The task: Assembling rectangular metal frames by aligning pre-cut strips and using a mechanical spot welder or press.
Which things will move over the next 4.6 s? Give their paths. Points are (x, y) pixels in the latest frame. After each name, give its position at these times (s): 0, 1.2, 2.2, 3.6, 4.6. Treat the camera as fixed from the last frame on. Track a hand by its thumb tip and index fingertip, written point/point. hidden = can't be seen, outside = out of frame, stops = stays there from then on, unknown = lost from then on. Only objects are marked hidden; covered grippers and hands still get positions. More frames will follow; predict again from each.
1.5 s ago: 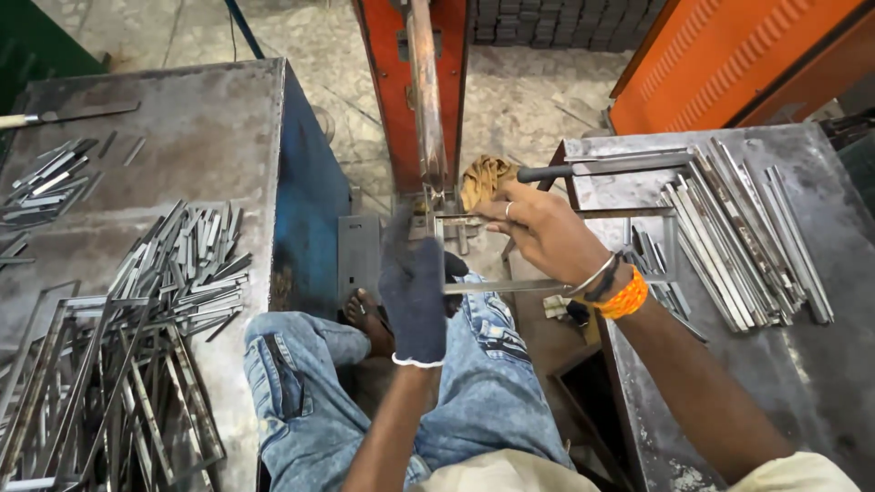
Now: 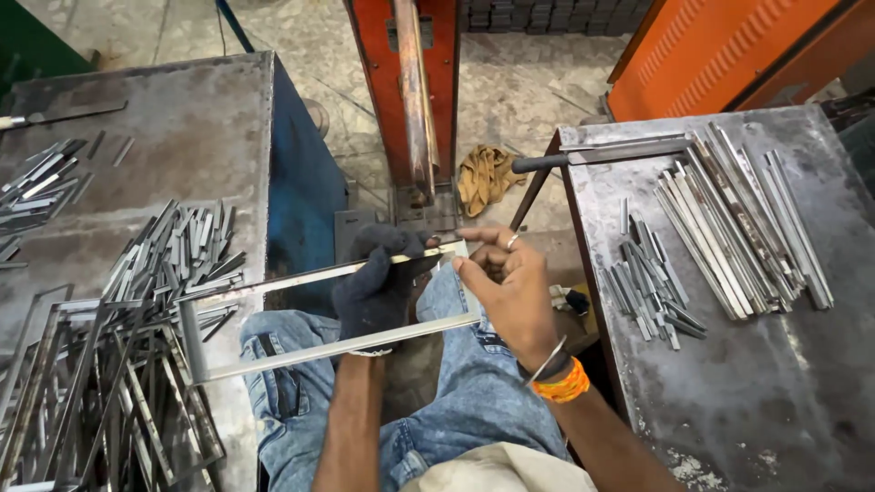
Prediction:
rectangular metal frame: (331, 312) (303, 247) (282, 262) (108, 359) (108, 359)
left hand: (377, 257)/(393, 243) (291, 176)/(322, 218) (286, 183)/(320, 228) (366, 288)/(362, 281) (522, 291)/(517, 272)
right hand: (456, 263)/(461, 237) (426, 206)/(433, 197) (422, 224)/(452, 194) (492, 303)/(499, 296) (678, 249)/(693, 235)

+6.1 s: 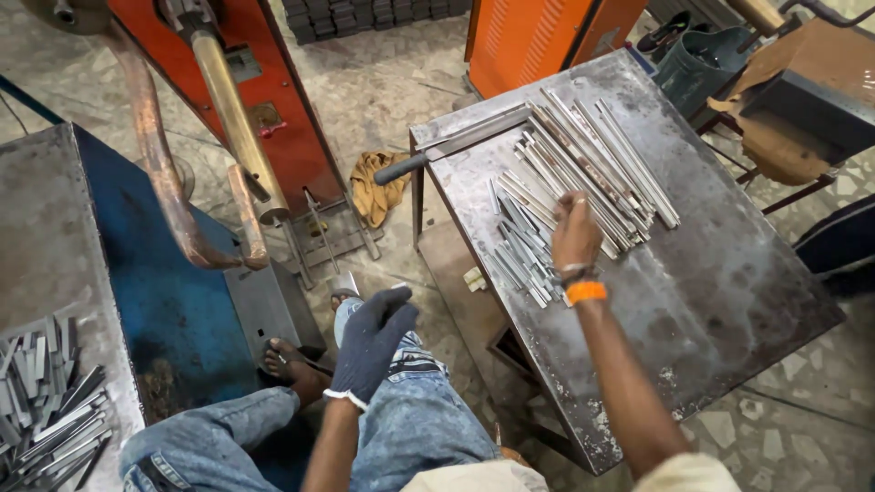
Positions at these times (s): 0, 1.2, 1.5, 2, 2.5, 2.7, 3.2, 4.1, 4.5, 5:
rectangular metal frame: (563, 219) (185, 368) (106, 370) (83, 364) (83, 343) (82, 341) (113, 350) (234, 333) (241, 339) (245, 340)
short metal strip: hidden (453, 232) (291, 283) (255, 276) (243, 261) (246, 263) (259, 271) (328, 322) (329, 327) (336, 326)
left hand: (411, 310)/(407, 293) (245, 321)/(243, 316) (184, 324)/(182, 317) (172, 312)/(167, 310) (162, 298)/(159, 291) (160, 299)/(162, 292) (164, 311)/(162, 301) (87, 403)/(78, 403) (72, 443)/(73, 449) (84, 438)/(88, 441)
right hand: (561, 209)/(566, 200) (439, 240)/(448, 222) (287, 300)/(290, 261) (250, 289)/(252, 259) (240, 271)/(240, 246) (240, 273)/(242, 246) (255, 279)/(268, 219) (203, 355)/(184, 345) (207, 360)/(193, 349) (207, 363)/(199, 351)

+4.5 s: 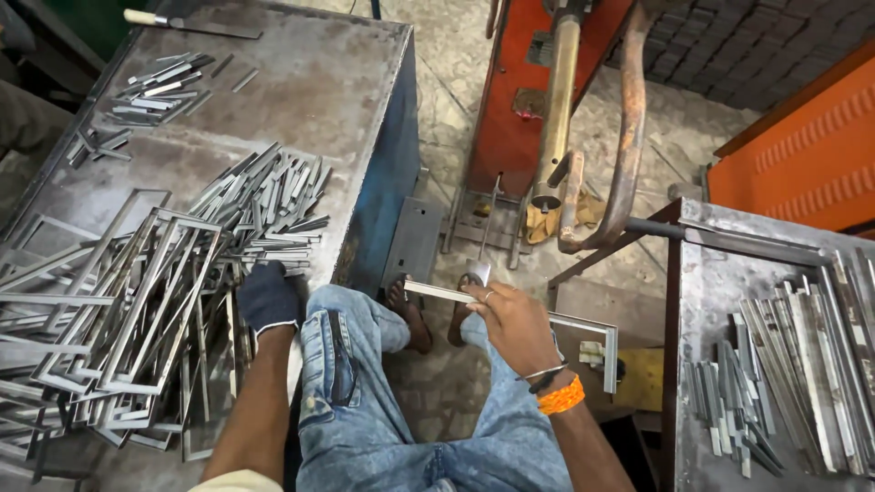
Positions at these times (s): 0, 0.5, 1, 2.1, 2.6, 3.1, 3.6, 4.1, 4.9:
rectangular metal frame: (513, 309) (518, 314) (574, 321) (733, 304) (739, 303) (747, 306) (652, 337) (556, 329) (494, 333)
short metal strip: (611, 359) (619, 364) (683, 378) outside outside outside hidden hidden hidden
short metal strip: hidden hidden (310, 243) (581, 253) (589, 258) (596, 259) hidden hidden hidden
left hand: (283, 275)/(280, 279) (290, 277)/(290, 279) (312, 244)/(309, 243) (580, 265)/(576, 239) (586, 265)/(586, 240) (593, 266)/(592, 238) (594, 369)/(608, 392) (556, 316)/(553, 315) (497, 296)/(492, 275)
right hand: (474, 306)/(467, 289) (478, 311)/(473, 294) (527, 315)/(533, 300) (653, 279)/(673, 269) (657, 277)/(675, 268) (664, 275)/(675, 265) (669, 311)/(642, 307) (611, 388)/(608, 371) (821, 359)/(829, 362)

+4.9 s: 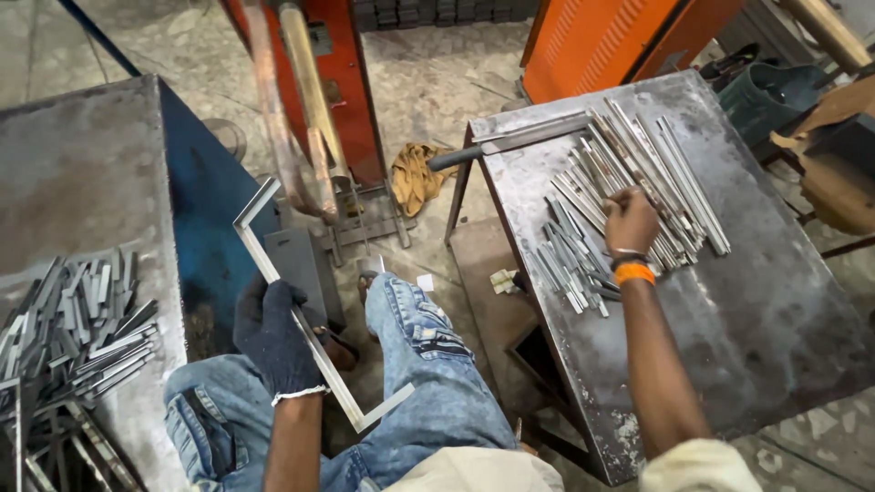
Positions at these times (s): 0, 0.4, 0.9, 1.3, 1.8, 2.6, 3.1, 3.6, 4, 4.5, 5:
rectangular metal frame: (298, 321) (287, 331) (348, 340) (350, 343) (347, 340) (457, 201) (460, 208) (465, 213) (448, 242) (383, 309) (246, 337)
long metal strip: (622, 212) (486, 267) (369, 324) (366, 328) (359, 321) hidden hidden hidden hidden hidden hidden
left hand: (279, 289)/(272, 273) (256, 300)/(241, 269) (277, 323)/(258, 285) (276, 322)/(256, 288) (278, 322)/(258, 286) (329, 243)/(280, 221) (324, 230)/(311, 209) (330, 233)/(317, 214) (320, 265)/(331, 249) (398, 305)/(389, 291) (231, 288)/(258, 301)
right hand: (608, 202)/(614, 202) (468, 234)/(471, 199) (348, 298)/(349, 253) (343, 300)/(345, 254) (343, 299)/(346, 253) (381, 205)/(367, 194) (373, 210)/(359, 196) (382, 209)/(359, 197) (376, 222)/(356, 201) (319, 296)/(308, 279) (370, 293)/(373, 248)

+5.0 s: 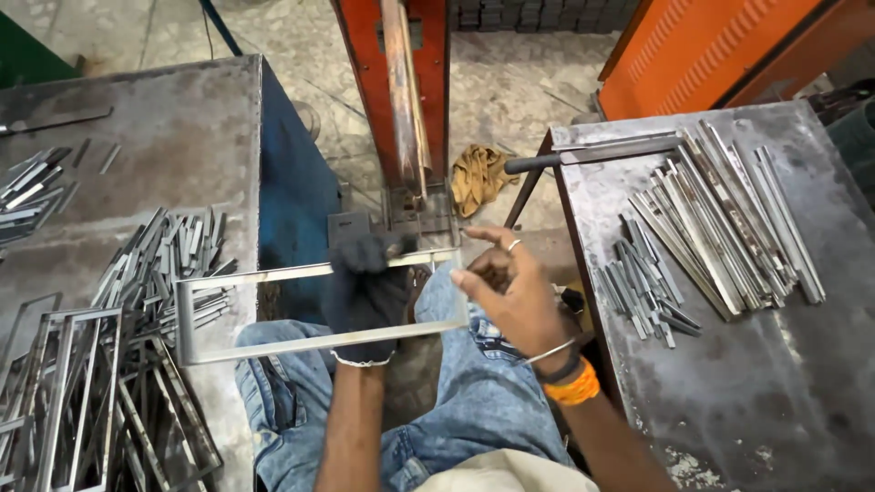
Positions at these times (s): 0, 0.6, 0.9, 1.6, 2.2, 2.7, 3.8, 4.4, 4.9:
rectangular metal frame: (323, 305) (311, 297) (309, 284) (312, 280) (315, 275) (260, 308) (68, 401) stops
left hand: (331, 255)/(353, 270) (291, 224)/(327, 263) (298, 190)/(326, 240) (301, 191)/(323, 235) (292, 190)/(323, 236) (246, 296)/(224, 315) (227, 322)/(205, 308) (224, 342)/(225, 340) (223, 339)/(215, 345)
right hand: (459, 278)/(465, 234) (429, 245)/(439, 221) (429, 227)/(437, 203) (423, 221)/(432, 200) (424, 222)/(452, 213) (391, 307)/(392, 304) (399, 323)/(400, 318) (396, 329)/(397, 321) (450, 311)/(449, 306)

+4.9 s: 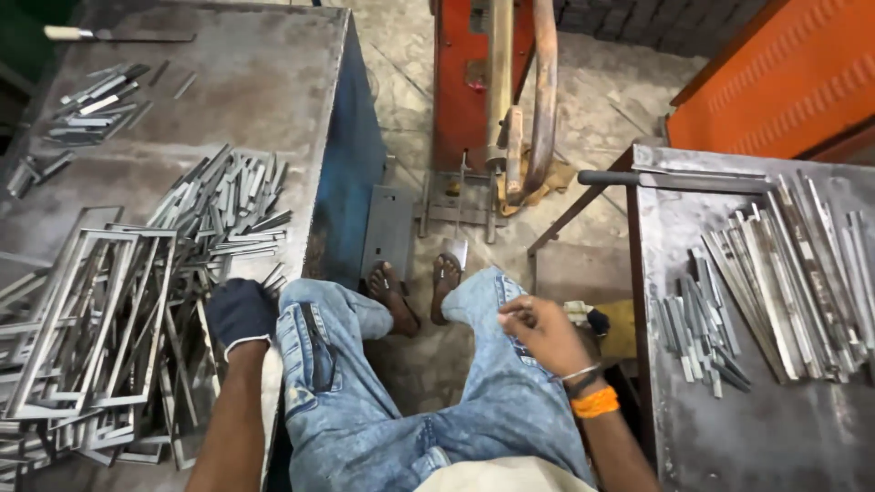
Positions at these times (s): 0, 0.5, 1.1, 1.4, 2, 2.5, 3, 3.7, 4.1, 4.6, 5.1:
short metal strips: (260, 284) (284, 226) (526, 311) (541, 311) (527, 311) (525, 310) (529, 311) (523, 309) (520, 303) (497, 238) (524, 223)
long metal strip: hidden hidden hidden hidden hidden hidden hidden (767, 289) (779, 255) (678, 236) (663, 242)
left hand: (260, 292)/(251, 296) (287, 232)/(275, 242) (543, 289)/(547, 277) (555, 291)/(561, 281) (542, 291)/(547, 280) (540, 290)/(544, 281) (544, 291)/(550, 281) (537, 290)/(541, 281) (531, 283)/(533, 273) (495, 252)/(486, 228) (526, 242)/(516, 209)
right hand: (503, 322)/(501, 316) (541, 317)/(544, 315) (743, 304)/(749, 303) (743, 295)/(749, 295) (729, 291)/(735, 292) (743, 273)/(744, 274) (780, 285)/(781, 276) (736, 284)/(755, 284) (781, 267)/(780, 264) (628, 219)/(636, 202) (590, 237)/(593, 213)

